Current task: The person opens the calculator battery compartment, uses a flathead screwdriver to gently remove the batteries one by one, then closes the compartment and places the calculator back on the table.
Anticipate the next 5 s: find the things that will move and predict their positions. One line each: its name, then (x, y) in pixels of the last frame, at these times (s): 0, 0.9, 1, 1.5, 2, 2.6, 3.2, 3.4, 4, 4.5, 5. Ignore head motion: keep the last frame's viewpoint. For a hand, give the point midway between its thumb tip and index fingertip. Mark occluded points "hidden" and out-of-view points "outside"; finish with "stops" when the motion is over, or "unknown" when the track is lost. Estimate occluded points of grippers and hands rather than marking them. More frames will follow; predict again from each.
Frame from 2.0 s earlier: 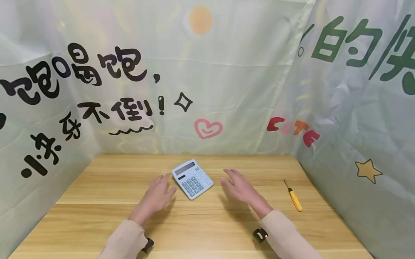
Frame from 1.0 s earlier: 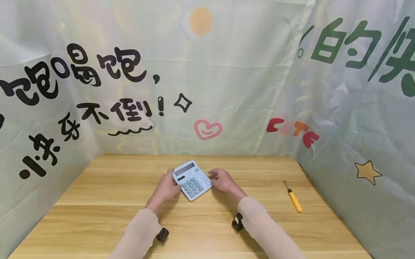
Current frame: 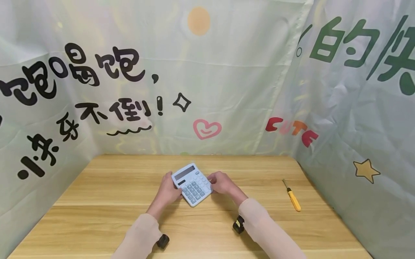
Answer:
left hand: (178, 182) (182, 182) (182, 182) (184, 180) (185, 178) (186, 178) (186, 177) (185, 177) (184, 175) stops
right hand: (212, 184) (212, 190) (212, 190) (212, 190) (211, 191) (209, 190) (208, 191) (208, 190) (202, 189) (192, 196) (195, 192)

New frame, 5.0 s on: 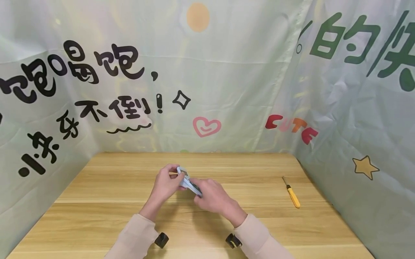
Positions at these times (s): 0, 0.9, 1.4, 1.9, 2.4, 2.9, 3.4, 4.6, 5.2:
light blue calculator: (189, 183) (195, 184) (198, 179) (197, 176) (196, 175) (197, 181) (198, 190) (202, 196) (203, 199)
small light blue battery cover: hidden hidden hidden (191, 170) (190, 166) (193, 169) (196, 176) (201, 183) (201, 186)
left hand: (186, 171) (187, 169) (185, 174) (185, 173) (188, 172) (189, 174) (191, 181) (194, 190) (193, 191)
right hand: (195, 190) (206, 179) (211, 173) (211, 171) (211, 170) (211, 178) (210, 180) (215, 187) (216, 190)

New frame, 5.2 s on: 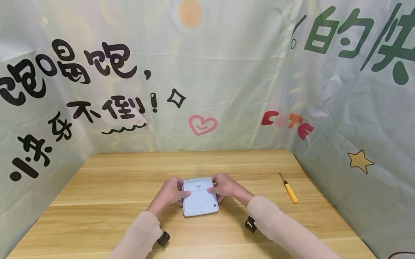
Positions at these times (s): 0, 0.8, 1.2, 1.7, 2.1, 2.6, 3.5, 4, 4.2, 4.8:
right hand: (213, 188) (213, 191) (213, 191) (213, 192) (212, 192) (212, 193) (213, 192) (209, 184) (204, 185) (201, 188)

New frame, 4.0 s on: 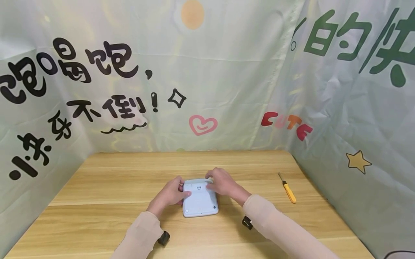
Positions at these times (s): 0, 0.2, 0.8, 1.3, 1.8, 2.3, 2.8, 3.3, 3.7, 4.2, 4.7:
right hand: (209, 184) (204, 184) (201, 188) stops

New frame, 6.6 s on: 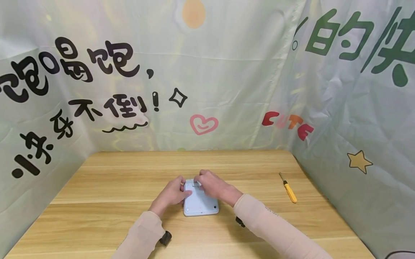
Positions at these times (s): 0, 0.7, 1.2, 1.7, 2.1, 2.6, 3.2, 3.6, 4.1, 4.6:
small light blue battery cover: (196, 183) (196, 184) (200, 183) (203, 182) (207, 181) (212, 179) (217, 178) (221, 177) (226, 175) (230, 173)
right hand: (200, 187) (199, 186) (202, 185) (207, 183) (210, 182) (215, 182) (221, 181) (225, 179) (229, 177) (234, 174)

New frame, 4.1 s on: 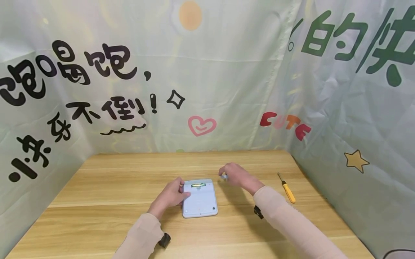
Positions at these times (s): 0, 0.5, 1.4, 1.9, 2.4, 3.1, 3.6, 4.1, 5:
small light blue battery cover: (224, 176) (229, 174) (236, 172) (237, 171) stops
right hand: (227, 178) (233, 175) (240, 172) (243, 173) (243, 172) (243, 170) (244, 169) stops

